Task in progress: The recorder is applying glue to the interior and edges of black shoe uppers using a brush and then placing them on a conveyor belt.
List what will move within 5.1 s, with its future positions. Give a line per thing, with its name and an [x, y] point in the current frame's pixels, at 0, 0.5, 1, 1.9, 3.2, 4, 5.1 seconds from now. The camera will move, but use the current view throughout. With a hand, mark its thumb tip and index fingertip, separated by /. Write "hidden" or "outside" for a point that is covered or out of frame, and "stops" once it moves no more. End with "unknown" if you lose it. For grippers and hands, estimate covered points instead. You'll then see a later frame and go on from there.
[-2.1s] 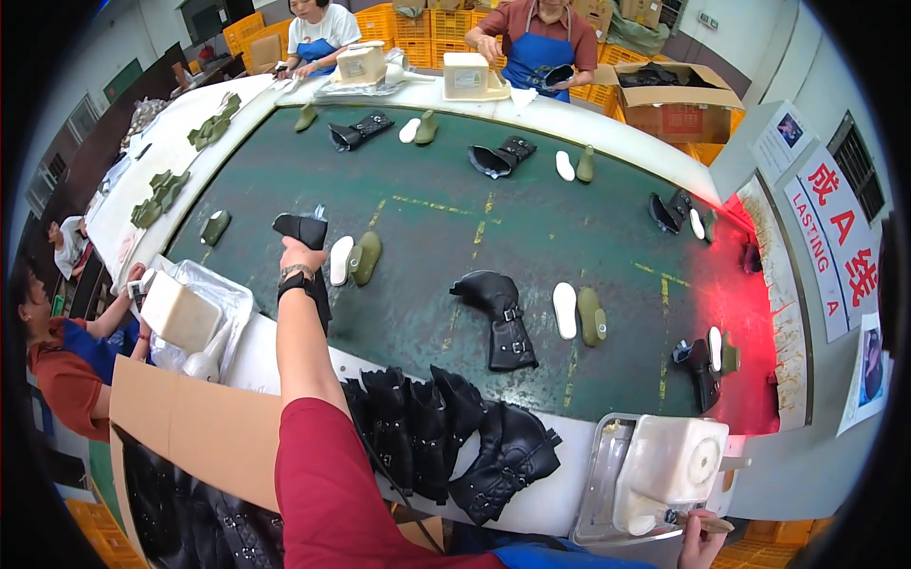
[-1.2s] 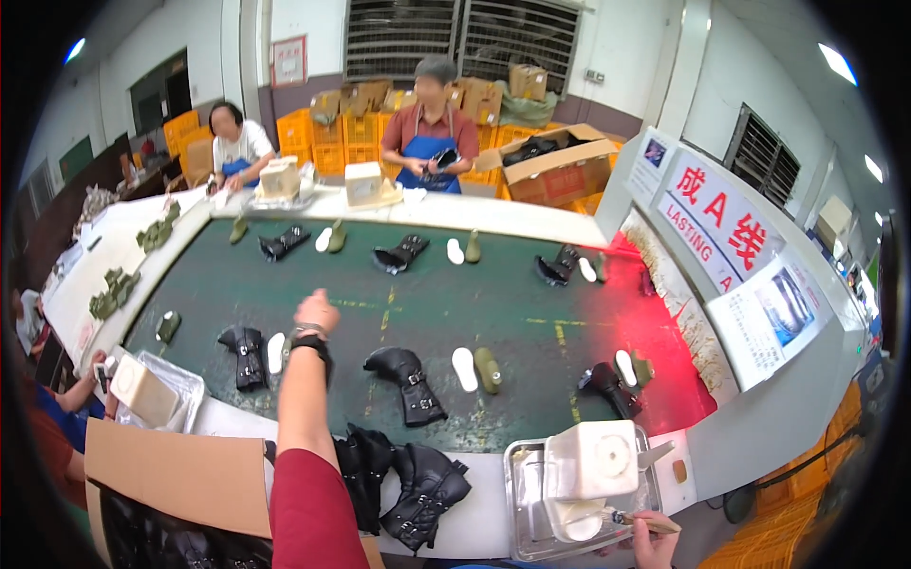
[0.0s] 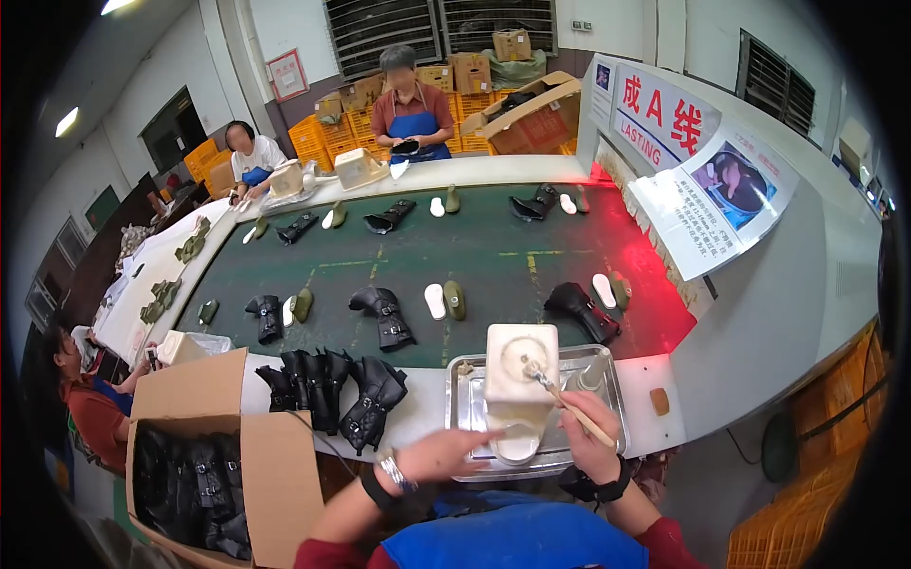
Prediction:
black buckled boot upper: [373, 401] [373, 401] [373, 401] [373, 401] [373, 401] [374, 387] [435, 396]
wooden-handled glue brush: [569, 407] [595, 422] [618, 392] [611, 416] [579, 381] [604, 405] [487, 404]
left hand: [476, 459]/[491, 432] [308, 137]/[315, 129] [303, 222]/[323, 214] [226, 346]/[232, 324] [281, 388]/[293, 389] [383, 419]/[353, 386] [419, 433]/[403, 383]
right hand: [564, 415]/[564, 398] [589, 425]/[588, 410] [618, 404]/[612, 385] [609, 424]/[606, 408] [591, 427]/[578, 396] [594, 417]/[594, 412] [462, 405]/[470, 421]

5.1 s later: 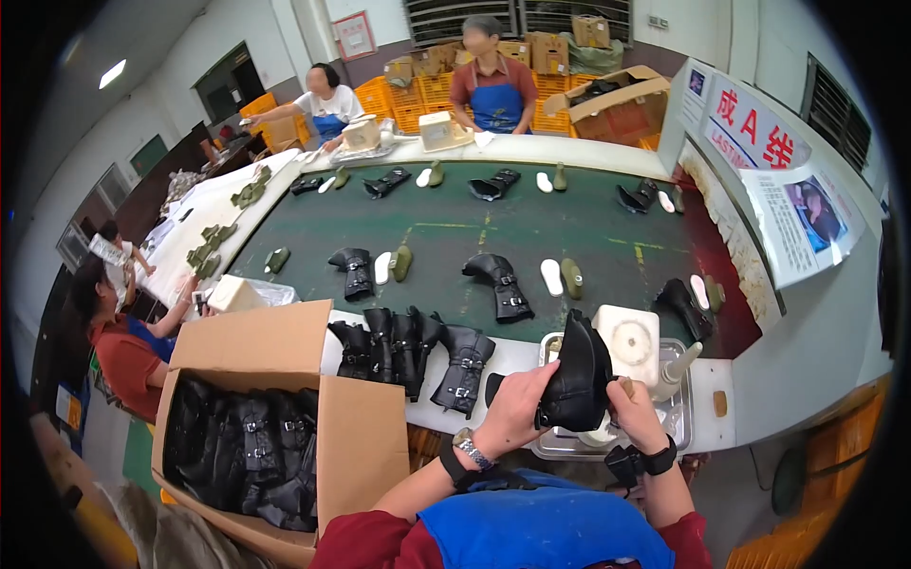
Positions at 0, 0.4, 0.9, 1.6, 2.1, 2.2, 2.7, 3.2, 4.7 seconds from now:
black buckled boot upper: [574, 377] [549, 363] [476, 346] [580, 379] [510, 388] [494, 379] [494, 391] [533, 425] [536, 436]
wooden-handled glue brush: [626, 387] hidden hidden hidden [651, 441] [646, 437] [617, 433] [638, 440] [628, 419]
left hand: [556, 414]/[557, 362] [546, 428]/[504, 358] [494, 413]/[457, 382] [572, 426]/[574, 362] [515, 425]/[528, 386] [505, 411]/[514, 374] [495, 430]/[515, 392] [518, 461]/[550, 418] [507, 477]/[546, 434]
right hand: [603, 387]/[605, 404] [570, 377]/[570, 376] [512, 350]/[518, 342] [613, 390]/[609, 397] [666, 419]/[644, 438] [649, 423]/[638, 435] [612, 431]/[611, 432] [631, 437]/[630, 438] [612, 419]/[615, 410]

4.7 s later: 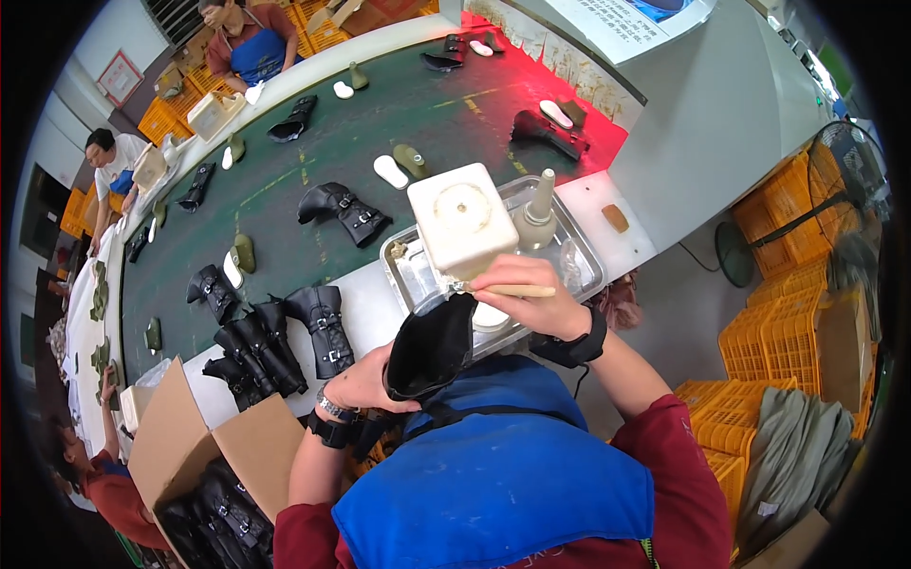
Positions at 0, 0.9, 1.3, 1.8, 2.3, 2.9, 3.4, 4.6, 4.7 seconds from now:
black buckled boot upper: [428, 349] [450, 341] [437, 329] [446, 331] [415, 304] [414, 308] [409, 302] [424, 315] [424, 315]
wooden-handled glue brush: [501, 289] [482, 263] [497, 259] [487, 248] [488, 273] [482, 266] [487, 275] [532, 281] [534, 278]
left hand: [418, 415]/[430, 346] [442, 379]/[439, 312] [432, 366]/[418, 303] [442, 372]/[426, 303] [411, 338]/[390, 287] [417, 341]/[386, 287] [415, 338]/[379, 288] [427, 360]/[410, 305] [427, 360]/[412, 305]
right hand: [481, 298]/[478, 287] [474, 270]/[475, 267] [484, 267]/[484, 269] [473, 253]/[475, 251] [478, 267]/[476, 270] [466, 269]/[466, 265] [476, 276]/[473, 278] [514, 284]/[523, 296] [519, 276]/[522, 291]

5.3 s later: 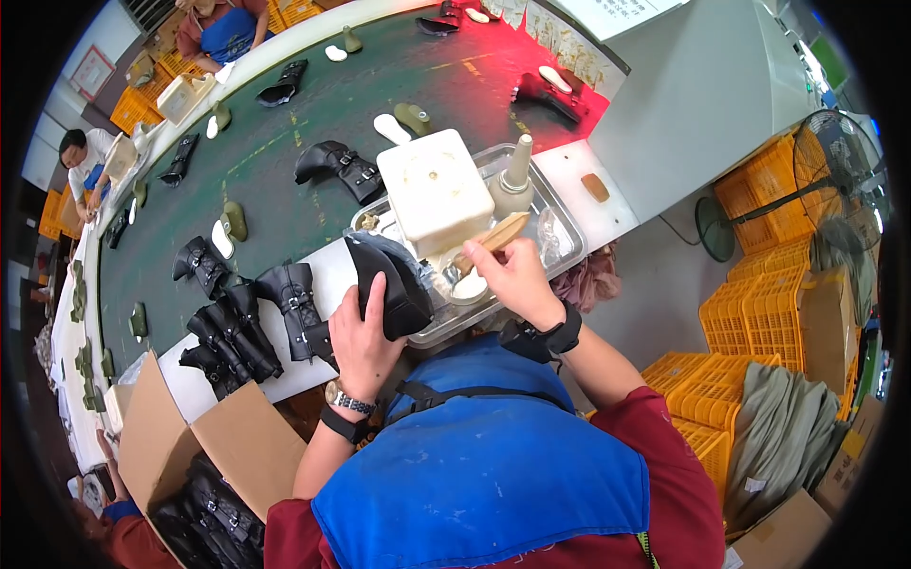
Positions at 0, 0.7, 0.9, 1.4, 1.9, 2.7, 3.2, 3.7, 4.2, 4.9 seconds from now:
black buckled boot upper: [391, 287] [411, 302] [422, 304] [422, 308] [423, 307] [387, 278] [382, 268] [359, 284] [358, 303] [415, 328]
wooden-handled glue brush: [481, 249] [498, 259] [500, 271] [482, 280] [475, 263] [469, 270] [467, 264] [507, 245] [510, 239] [414, 257]
left hand: [396, 329]/[377, 276] [417, 343]/[399, 285] [422, 347]/[418, 291] [425, 347]/[416, 295] [426, 347]/[417, 293] [398, 316]/[358, 271] [382, 302]/[356, 261] [375, 316]/[350, 260] [361, 337]/[371, 284] [411, 360]/[426, 306]
right hand: [467, 249]/[464, 255] [485, 259]/[481, 262] [487, 273]/[486, 275] [470, 279]/[476, 285] [465, 262]/[475, 274] [458, 271]/[457, 269] [446, 278]/[443, 280] [495, 251]/[499, 252] [504, 245]/[510, 247] [405, 276]/[398, 269]

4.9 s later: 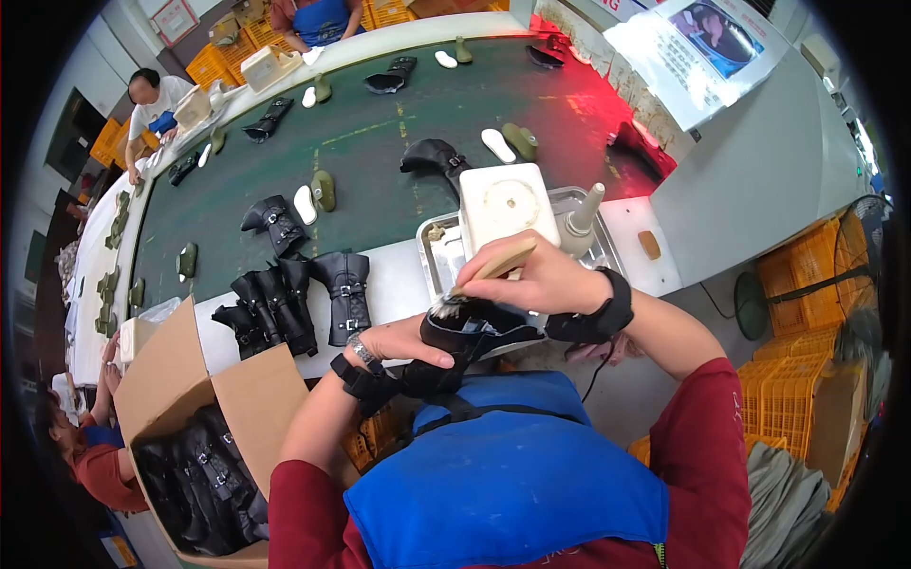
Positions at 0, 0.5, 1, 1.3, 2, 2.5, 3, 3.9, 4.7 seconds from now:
black buckled boot upper: [463, 341] [462, 337] [442, 327] [354, 271] [394, 285] [365, 297] [310, 310] [150, 222] [171, 284]
wooden-handled glue brush: [485, 276] [511, 272] [546, 260] [519, 301] [503, 293] hidden hidden hidden hidden
open cardboard box of black boot uppers: [204, 448] [204, 448] [204, 448] [204, 448] [204, 448] [204, 448] [226, 492] [200, 484] [184, 435]
left hand: [454, 369]/[476, 324] [453, 366]/[473, 326] [435, 355]/[453, 317] [331, 255]/[360, 246] [400, 265]/[377, 249] [398, 348]/[326, 306] [341, 523]/[309, 499] [269, 537]/[243, 539] [265, 544]/[250, 558]
right hand: [473, 291]/[466, 284] [499, 285]/[497, 278] [538, 265]/[538, 264] [518, 303]/[526, 304] [495, 334]/[491, 296] [467, 318]/[448, 296] [408, 319]/[398, 317] [172, 196]/[178, 199] [181, 291]/[181, 290]

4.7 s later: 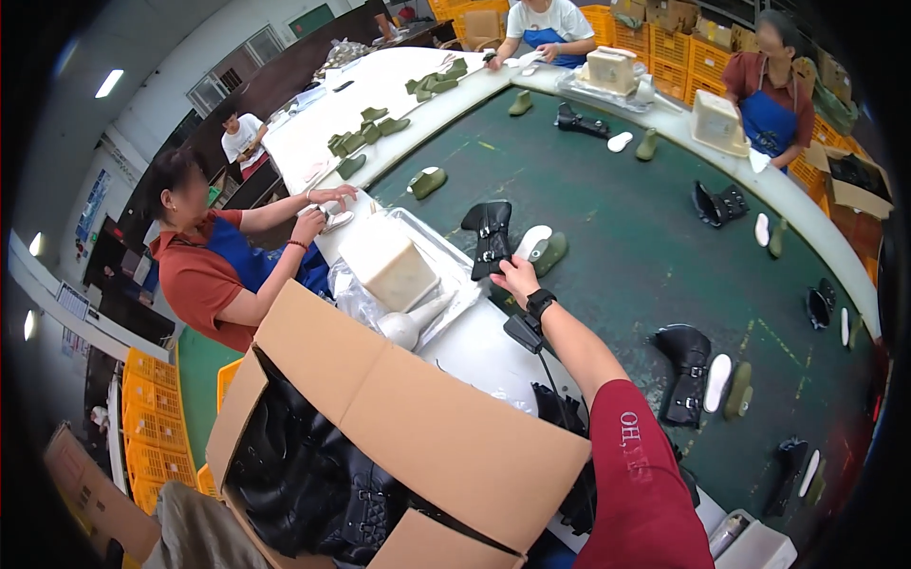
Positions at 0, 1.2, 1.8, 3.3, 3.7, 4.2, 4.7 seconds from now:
black buckled boot upper: [490, 236] [472, 298] stops
open cardboard box of black boot uppers: [370, 462] [349, 505] [365, 559] [391, 481] [430, 525] outside outside
left hand: outside outside outside [407, 503]/[410, 493] [405, 525]/[407, 513] outside/[339, 567] outside
right hand: [498, 262]/[496, 256] [738, 506]/[705, 500] outside outside unknown

